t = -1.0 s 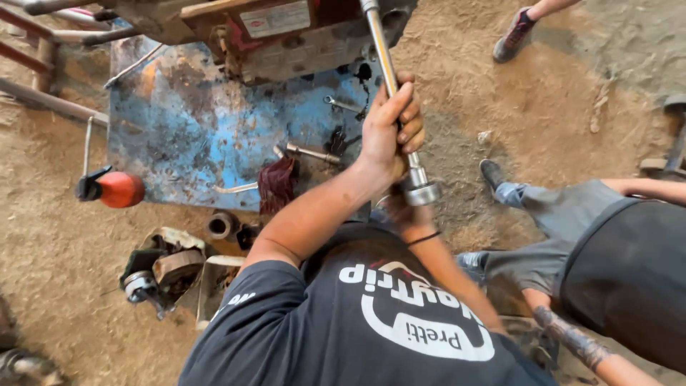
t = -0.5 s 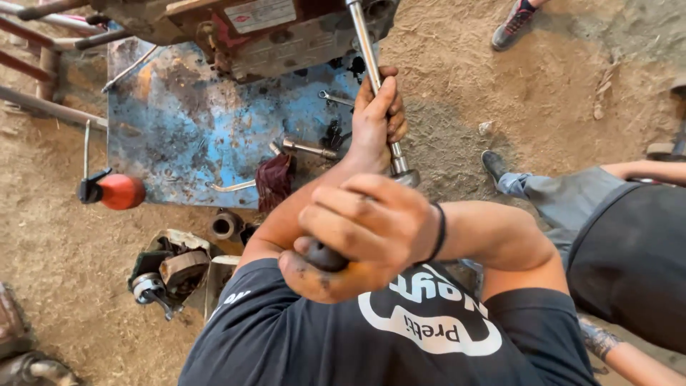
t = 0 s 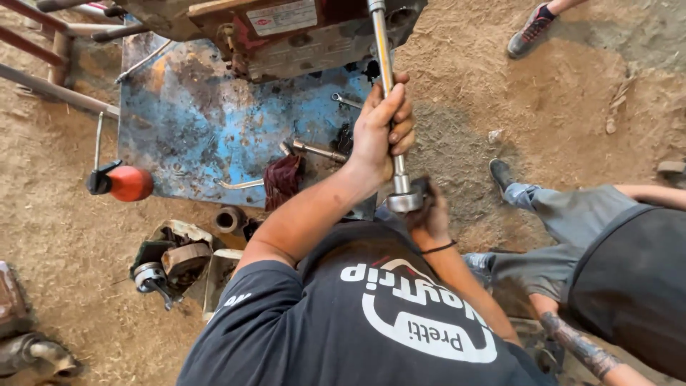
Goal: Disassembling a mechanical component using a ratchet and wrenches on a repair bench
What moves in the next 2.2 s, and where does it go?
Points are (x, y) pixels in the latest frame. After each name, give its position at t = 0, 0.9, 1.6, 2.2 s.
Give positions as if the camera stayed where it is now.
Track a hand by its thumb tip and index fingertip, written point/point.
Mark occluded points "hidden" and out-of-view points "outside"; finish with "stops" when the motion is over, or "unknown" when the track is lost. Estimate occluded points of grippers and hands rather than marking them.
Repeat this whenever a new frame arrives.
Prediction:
chrome ratchet with extension bar: (399, 163) (416, 161) (395, 165) (403, 159)
left hand: (401, 86)/(406, 75) (404, 86)/(406, 75) (389, 84)/(399, 66) (425, 188)/(411, 135)
right hand: (437, 177)/(430, 175) (479, 171)/(490, 167) (453, 191)/(481, 186) (410, 194)/(418, 183)

